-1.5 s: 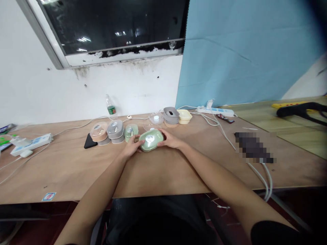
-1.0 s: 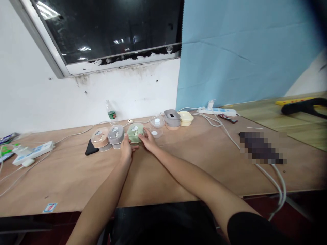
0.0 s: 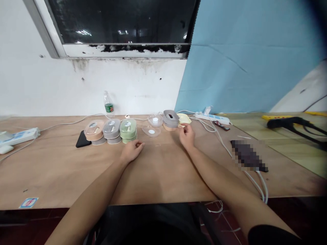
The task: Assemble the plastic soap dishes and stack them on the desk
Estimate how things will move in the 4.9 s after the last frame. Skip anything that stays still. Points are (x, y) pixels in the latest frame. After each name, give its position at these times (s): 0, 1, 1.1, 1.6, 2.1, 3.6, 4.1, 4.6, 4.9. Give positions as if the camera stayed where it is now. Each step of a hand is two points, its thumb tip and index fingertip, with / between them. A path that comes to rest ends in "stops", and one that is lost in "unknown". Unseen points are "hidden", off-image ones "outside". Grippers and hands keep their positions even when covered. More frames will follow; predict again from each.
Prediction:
cream soap dish tray: (184, 118) (181, 119) (168, 128) (155, 143) (156, 147) (158, 151) (155, 157) stops
grey soap dish body: (171, 116) (171, 116) (171, 116) (170, 117) (172, 115) (159, 127) (157, 141) (154, 149) (154, 150)
left hand: (144, 144)/(142, 146) (150, 142)/(144, 133) (149, 140)/(142, 129) (154, 150)/(150, 141) (156, 156)/(152, 145) (156, 163)/(153, 141) (148, 140)/(144, 134) (147, 142)/(146, 144) (147, 143)/(146, 140)
right hand: (179, 127)/(179, 124) (187, 127)/(181, 126) (179, 129)/(173, 129) (172, 125)/(175, 119) (172, 125)/(174, 123) (162, 136)/(168, 138) (166, 134)/(168, 141) (160, 146)/(169, 153) (160, 147)/(169, 152)

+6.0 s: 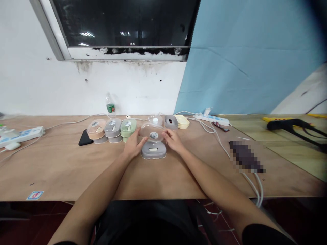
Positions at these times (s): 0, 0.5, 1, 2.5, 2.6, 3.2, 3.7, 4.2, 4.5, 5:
grey soap dish body: (154, 150) (154, 149) (156, 140) (147, 134) stops
clear plastic lid: (153, 133) (155, 145) (156, 137) (147, 131) stops
cream soap dish tray: (182, 120) (182, 120) (182, 120) (182, 120) (184, 119) (183, 121) (179, 115) (152, 150) (155, 151) (158, 154)
left hand: (146, 136)/(142, 129) (148, 142)/(141, 152) (149, 141)/(145, 149) (147, 144)/(146, 147) (147, 144)/(146, 147) (147, 145)/(145, 145) (147, 144)/(143, 138) unknown
right hand: (163, 132)/(163, 135) (159, 141)/(159, 144) (162, 134)/(164, 140) (177, 126)/(176, 123) (182, 125)/(181, 122) (183, 128)/(185, 125) (184, 122)/(182, 124) (158, 146)/(156, 143) (163, 133)/(162, 128) (171, 127)/(173, 124)

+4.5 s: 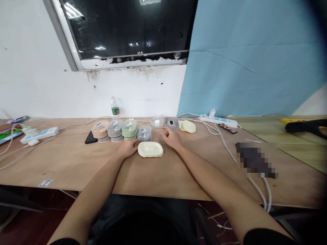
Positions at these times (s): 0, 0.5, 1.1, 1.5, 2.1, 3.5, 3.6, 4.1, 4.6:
cream soap dish tray: (150, 149) (152, 151) (149, 160) stops
grey soap dish body: (172, 122) (172, 121) (146, 142) (151, 148) (150, 152) stops
clear plastic lid: (157, 122) (157, 122) (157, 122) (157, 122) (157, 122) (148, 136) (149, 138) (148, 147) (149, 146)
left hand: (140, 146)/(141, 143) (144, 149)/(143, 146) (138, 137)/(138, 138) (144, 144)/(141, 150) (143, 146)/(141, 149) (141, 140)/(139, 140) (142, 141)/(137, 147) (141, 144)/(134, 153) (141, 142)/(136, 151)
right hand: (162, 134)/(162, 129) (171, 129)/(174, 126) (155, 136)/(161, 141) (158, 142)/(165, 143) (156, 131)/(156, 126) (158, 137)/(159, 133) (158, 137)/(160, 135) (154, 145)/(162, 147) (154, 143)/(152, 139)

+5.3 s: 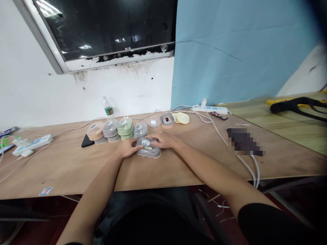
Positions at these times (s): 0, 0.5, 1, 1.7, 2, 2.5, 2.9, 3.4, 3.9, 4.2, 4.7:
left hand: (143, 146)/(140, 145) (143, 151)/(141, 138) (144, 154)/(142, 137) (143, 150)/(141, 137) (144, 150)/(142, 137) (142, 146)/(140, 136) (142, 148)/(139, 137) (142, 148)/(138, 138) (140, 147)/(136, 137) (139, 146)/(137, 137) (139, 144)/(137, 136)
right hand: (151, 144)/(145, 138) (151, 141)/(147, 136) (151, 145)/(146, 138) (155, 153)/(145, 135) (160, 155)/(147, 135) (157, 150)/(147, 135) (156, 150)/(147, 136) (155, 154)/(147, 138) (152, 154)/(145, 136) (151, 152)/(145, 137) (149, 152)/(147, 138)

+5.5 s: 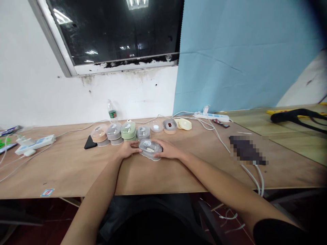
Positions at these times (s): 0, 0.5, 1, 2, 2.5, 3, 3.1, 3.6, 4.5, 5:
grey soap dish body: (151, 150) (150, 149) (150, 149) (145, 129) stops
clear plastic lid: (150, 145) (150, 145) (149, 145) (145, 126) stops
cream soap dish tray: (184, 124) (184, 124) (184, 124) (184, 124) (184, 123) (166, 127) (154, 141) (148, 148) (150, 156) (150, 156)
grey soap dish body: (170, 125) (170, 125) (170, 125) (170, 125) (170, 125) (170, 125) (170, 125) (169, 125) (149, 132) (149, 146)
left hand: (142, 151)/(141, 142) (143, 149)/(141, 141) (142, 150)/(141, 142) (142, 146)/(140, 143) (142, 146)/(140, 144) (140, 144)/(140, 142) (139, 142)/(139, 140) (142, 147)/(141, 144) (137, 140)/(137, 140) (142, 146)/(134, 155)
right hand: (154, 158)/(150, 141) (158, 158)/(152, 140) (155, 162)/(148, 143) (159, 129)/(162, 119) (183, 132)/(185, 129) (173, 128)/(169, 126) (164, 135)/(161, 135) (171, 131)/(170, 126) (163, 133)/(162, 140) (156, 138)/(163, 146)

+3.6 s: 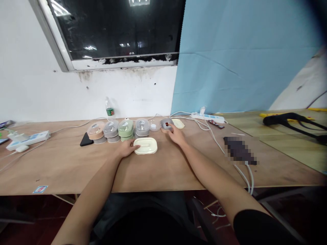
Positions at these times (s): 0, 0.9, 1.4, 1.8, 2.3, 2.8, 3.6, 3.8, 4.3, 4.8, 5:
cream soap dish tray: (145, 146) (147, 153) (147, 153) (147, 153) (147, 153) (152, 155) (154, 155) (154, 156) (154, 155) (149, 155) (149, 155)
grey soap dish body: (167, 124) (146, 131) (146, 144) (147, 147) (149, 148) (149, 147) (150, 147) (152, 148) (150, 147) stops
clear plastic lid: (154, 126) (154, 126) (154, 126) (154, 126) (154, 126) (155, 129) (157, 128) (157, 130) (155, 130) (156, 126) (149, 135)
left hand: (139, 146)/(138, 142) (134, 138)/(134, 139) (138, 144)/(131, 153) (141, 147)/(131, 152) (141, 145)/(134, 148) (147, 157)/(145, 139) (152, 155)/(152, 141) (154, 160)/(155, 148) (152, 155)/(152, 143) (139, 139)/(138, 136) (138, 139)/(136, 145)
right hand: (168, 130)/(167, 125) (160, 132)/(159, 139) (153, 137)/(159, 144) (157, 133)/(157, 134) (155, 136)/(155, 130) (156, 136)/(158, 134) (157, 128)/(161, 128) (156, 131)/(159, 131) (158, 134)/(158, 133) (164, 125)/(162, 129) (158, 130)/(159, 138)

